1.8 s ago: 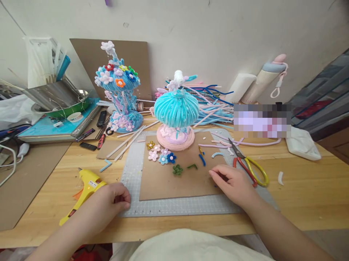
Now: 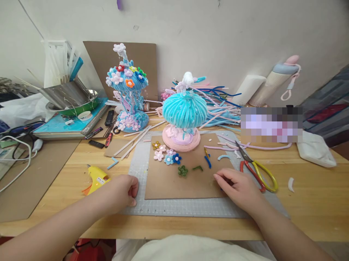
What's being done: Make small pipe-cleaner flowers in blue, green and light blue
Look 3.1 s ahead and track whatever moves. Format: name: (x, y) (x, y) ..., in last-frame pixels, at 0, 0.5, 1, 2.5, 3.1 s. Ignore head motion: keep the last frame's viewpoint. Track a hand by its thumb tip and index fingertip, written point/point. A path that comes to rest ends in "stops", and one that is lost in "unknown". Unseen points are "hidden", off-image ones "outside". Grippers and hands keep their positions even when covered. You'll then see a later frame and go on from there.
left hand: (131, 203)/(132, 199) (140, 194)/(139, 202) (133, 201)/(133, 206) (192, 174)/(189, 174) (190, 170)/(188, 174)
right hand: (216, 177)/(218, 185) (210, 179)/(214, 189) (198, 178)/(199, 186) (192, 169)/(192, 175) (191, 172)/(191, 172)

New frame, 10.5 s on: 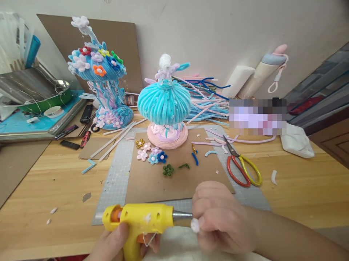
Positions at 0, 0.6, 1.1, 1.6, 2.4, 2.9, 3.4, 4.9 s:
yellow hot glue gun: hidden (149, 213) (150, 215) (147, 224) (167, 235) (103, 203) (77, 189) (80, 186)
small pale pink flower center: (195, 225) (199, 218) (201, 210) (202, 201) (200, 207) (194, 176) (186, 160) (174, 177)
right hand: (194, 222)/(198, 234) (204, 213)/(207, 229) (206, 208)/(207, 219) (205, 201)/(208, 213) (204, 204)/(204, 213) (194, 177)/(197, 179) (186, 160)/(189, 163) (180, 179)/(178, 181)

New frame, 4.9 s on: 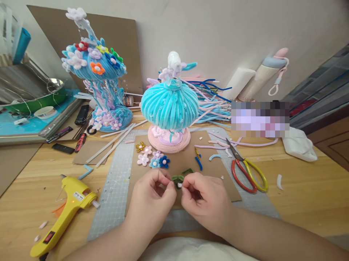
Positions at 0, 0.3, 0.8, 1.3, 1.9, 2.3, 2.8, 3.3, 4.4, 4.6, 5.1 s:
small pale pink flower center: (179, 185) (181, 185) (180, 184) (180, 183) (176, 178) hidden hidden hidden hidden hidden (179, 177)
left hand: (172, 183)/(169, 189) (173, 185)/(171, 191) (174, 186)/(172, 194) (175, 186)/(173, 194) (174, 177)/(167, 183) (182, 179)/(177, 180) (181, 179)/(178, 184) (182, 180)/(178, 184) (180, 181)/(178, 184) (180, 179)/(178, 183) (179, 183)/(179, 181)
right hand: (187, 187)/(184, 189) (186, 188)/(186, 190) (185, 187)/(186, 189) (184, 184)/(185, 186) (182, 177)/(187, 190) (184, 180)/(191, 193) (183, 182)/(189, 195) (184, 181)/(190, 196) (180, 186)/(185, 198) (177, 187)/(181, 199) (183, 177)/(187, 190)

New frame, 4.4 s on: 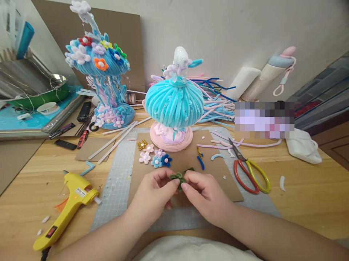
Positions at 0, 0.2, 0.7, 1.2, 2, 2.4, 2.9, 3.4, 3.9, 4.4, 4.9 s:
small pale pink flower center: hidden hidden (181, 176) (179, 179) (180, 183) (180, 182) (179, 179) hidden hidden hidden (178, 178)
left hand: (183, 179)/(180, 183) (183, 178)/(180, 181) (182, 181)/(181, 180) (181, 178)/(180, 180) (182, 182)/(180, 186) (180, 179)/(180, 184) (182, 177)/(177, 181) (185, 180)/(181, 183) (183, 184)/(183, 187) (183, 182)/(182, 187) (180, 174)/(177, 174)
right hand: (183, 185)/(187, 197) (180, 186)/(183, 198) (186, 176)/(190, 188) (184, 180)/(187, 190) (186, 182)/(192, 194) (185, 181)/(191, 193) (184, 182)/(191, 196) (185, 183)/(192, 195) (185, 186)/(194, 197) (185, 185)/(194, 197) (184, 174)/(189, 190)

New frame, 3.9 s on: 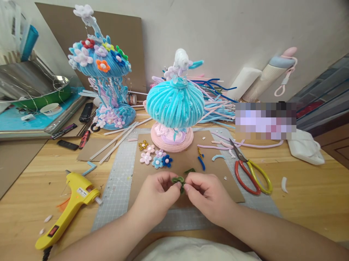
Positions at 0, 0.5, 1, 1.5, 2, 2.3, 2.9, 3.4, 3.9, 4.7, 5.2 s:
green pipe-cleaner flower: (179, 183) (180, 182) (179, 180) (157, 160) (174, 173) (179, 177) (178, 179) (179, 181) (179, 180) (179, 182) (182, 175)
small pale pink flower center: hidden hidden (178, 179) (157, 161) (174, 173) (179, 177) hidden hidden hidden hidden (182, 174)
left hand: (184, 185)/(184, 187) (184, 182)/(183, 188) (181, 175)/(178, 174) (159, 160)/(154, 156) (176, 172)/(174, 167) (185, 178)/(179, 173) (182, 180)/(179, 185) (183, 180)/(180, 179) (182, 180)/(179, 181) (184, 182)/(179, 181) (179, 174)/(176, 173)
right hand: (186, 186)/(195, 197) (186, 185)/(194, 197) (185, 175)/(189, 191) (187, 167)/(186, 173) (187, 168)/(187, 173) (185, 177)/(187, 185) (184, 183)/(190, 192) (184, 180)/(190, 190) (184, 182)/(191, 193) (185, 181)/(192, 192) (187, 174)/(192, 185)

